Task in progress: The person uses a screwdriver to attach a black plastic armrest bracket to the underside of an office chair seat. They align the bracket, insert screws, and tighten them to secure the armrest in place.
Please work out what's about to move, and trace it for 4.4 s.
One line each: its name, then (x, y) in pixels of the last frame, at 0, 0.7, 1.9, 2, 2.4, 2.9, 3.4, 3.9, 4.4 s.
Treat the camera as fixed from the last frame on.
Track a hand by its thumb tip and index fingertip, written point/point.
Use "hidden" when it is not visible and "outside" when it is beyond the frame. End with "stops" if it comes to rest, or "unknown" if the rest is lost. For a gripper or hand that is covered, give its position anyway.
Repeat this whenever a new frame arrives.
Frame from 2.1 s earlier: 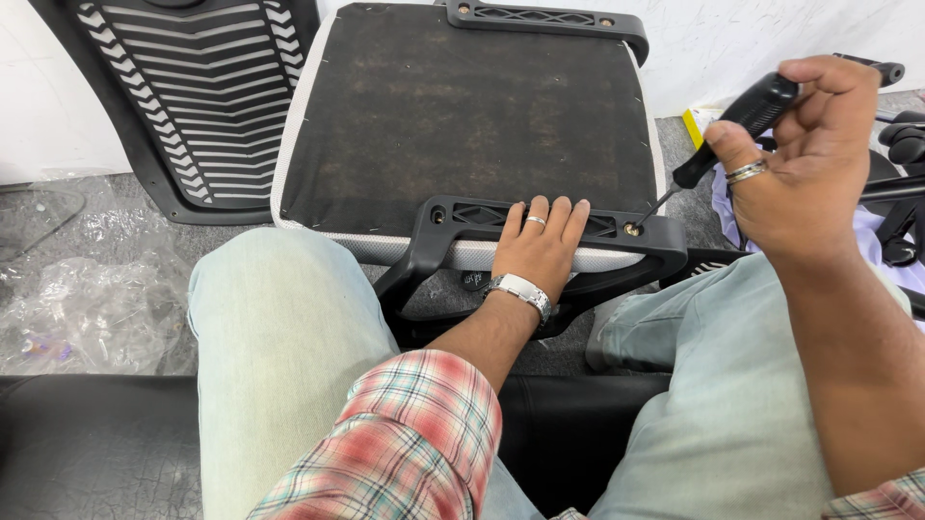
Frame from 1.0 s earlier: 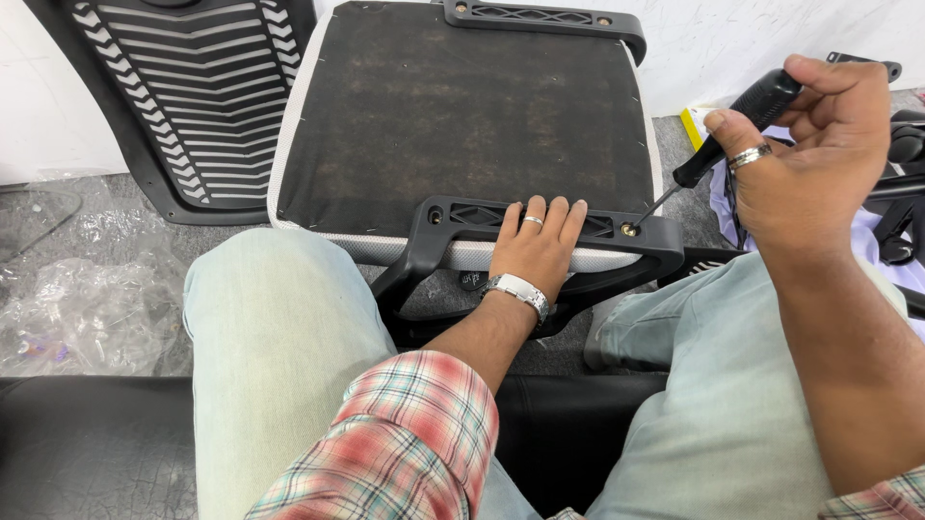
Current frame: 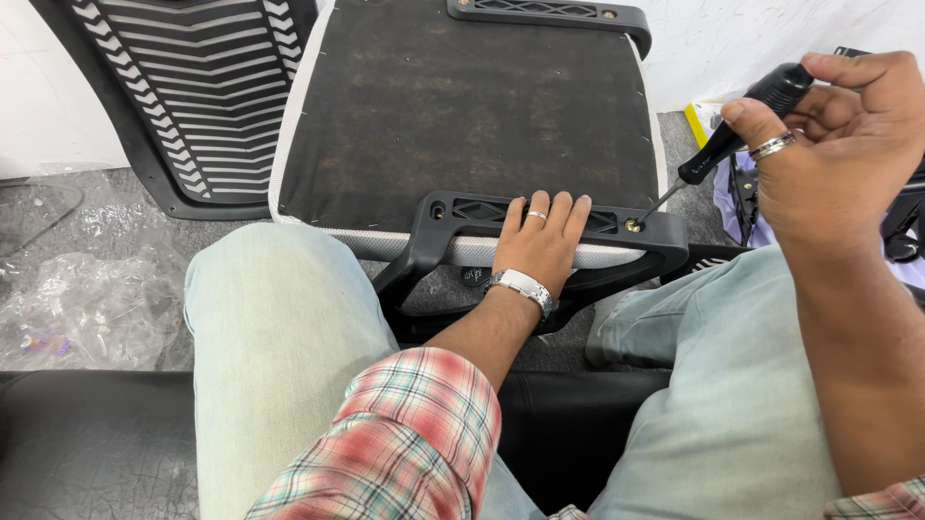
black-handled screwdriver: (723, 142) (756, 135) (696, 231) (709, 236) (814, 321) (901, 438) outside (919, 506) (912, 501)
black plastic armrest bracket: (520, 220) (522, 220) (549, 236) stops
left hand: (558, 254)/(582, 194) (559, 259)/(589, 192) (687, 199)/(704, 204) (708, 203)/(721, 210) (858, 275)/(852, 296) outside outside outside outside
right hand: (747, 121)/(812, 84) (803, 81)/(825, 67) (808, 239)/(767, 244) (844, 255)/(802, 255) outside unknown

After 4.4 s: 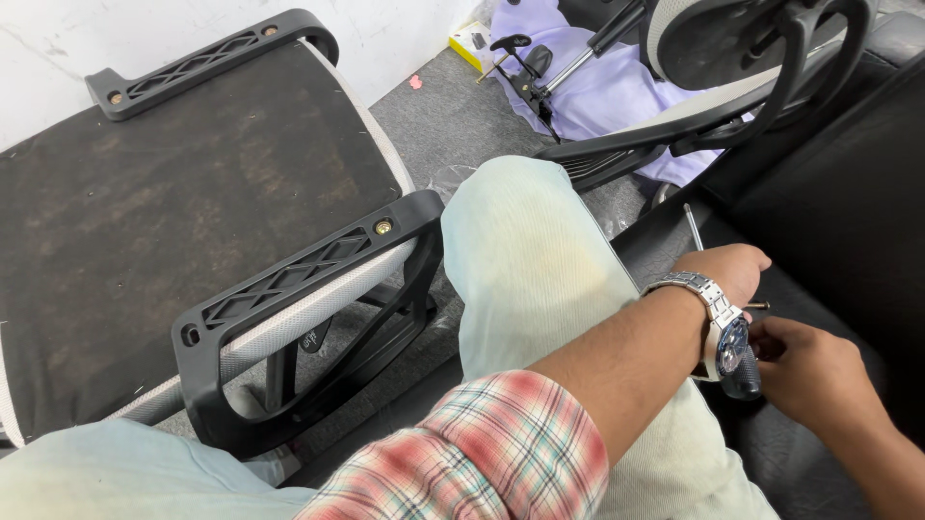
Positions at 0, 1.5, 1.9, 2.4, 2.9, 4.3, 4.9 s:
black-handled screwdriver: (720, 308) (576, 218) (620, 236) (691, 271) (770, 311) hidden hidden
left hand: (763, 253)/(746, 282) (592, 138)/(617, 164) (608, 163)/(631, 162) (691, 170)/(701, 214) (804, 233)/(805, 266) (589, 149)/(596, 187) (434, 210)/(444, 218)
right hand: (742, 360)/(753, 340) (612, 137)/(598, 145) (619, 129)/(614, 127) (718, 186)/(704, 187) (805, 262)/(788, 245) (608, 170)/(607, 156) (431, 223)/(436, 211)

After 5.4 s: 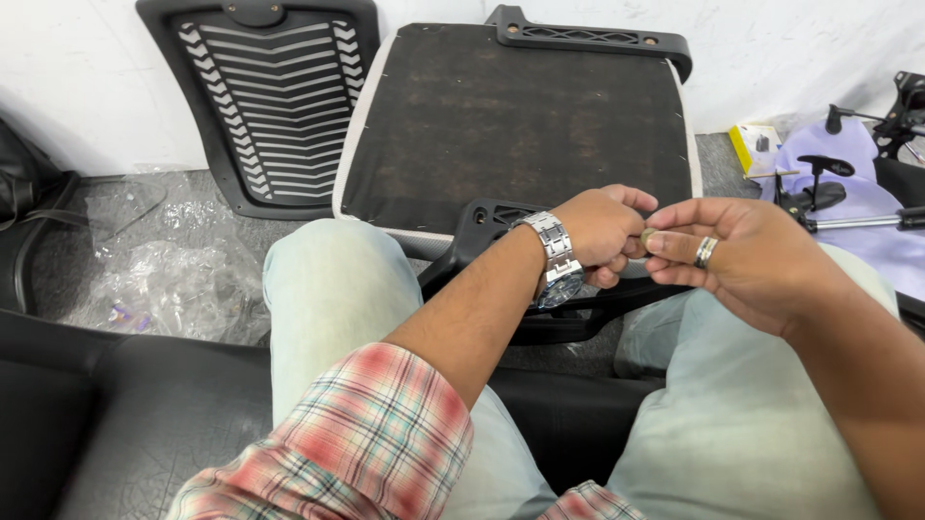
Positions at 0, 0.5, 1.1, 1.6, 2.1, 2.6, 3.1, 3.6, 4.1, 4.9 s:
black plastic armrest bracket: (523, 221) (523, 221) (523, 221) (523, 221) (523, 221) (560, 240) (561, 238) (566, 239) (592, 233) (608, 230)
brass screw: (646, 234) (575, 213) (520, 175) (519, 191) (511, 186) (497, 207) (500, 205) (505, 203) (528, 202) (548, 209)
left hand: (643, 235)/(652, 209) (573, 199)/(578, 219) (515, 176)/(519, 191) (515, 193)/(511, 213) (483, 189)/(463, 199) (473, 271)/(460, 256) (475, 258)/(469, 248) (484, 255)/(478, 245) (514, 271)/(504, 263) (536, 275)/(523, 265)
right hand: (663, 236)/(650, 232) (596, 203)/(594, 212) (530, 184)/(522, 167) (523, 203)/(516, 185) (522, 191)/(521, 182) (505, 211)/(509, 200) (507, 209)/(512, 199) (512, 208)/(517, 197) (535, 204)/(539, 195) (555, 214)/(558, 202)

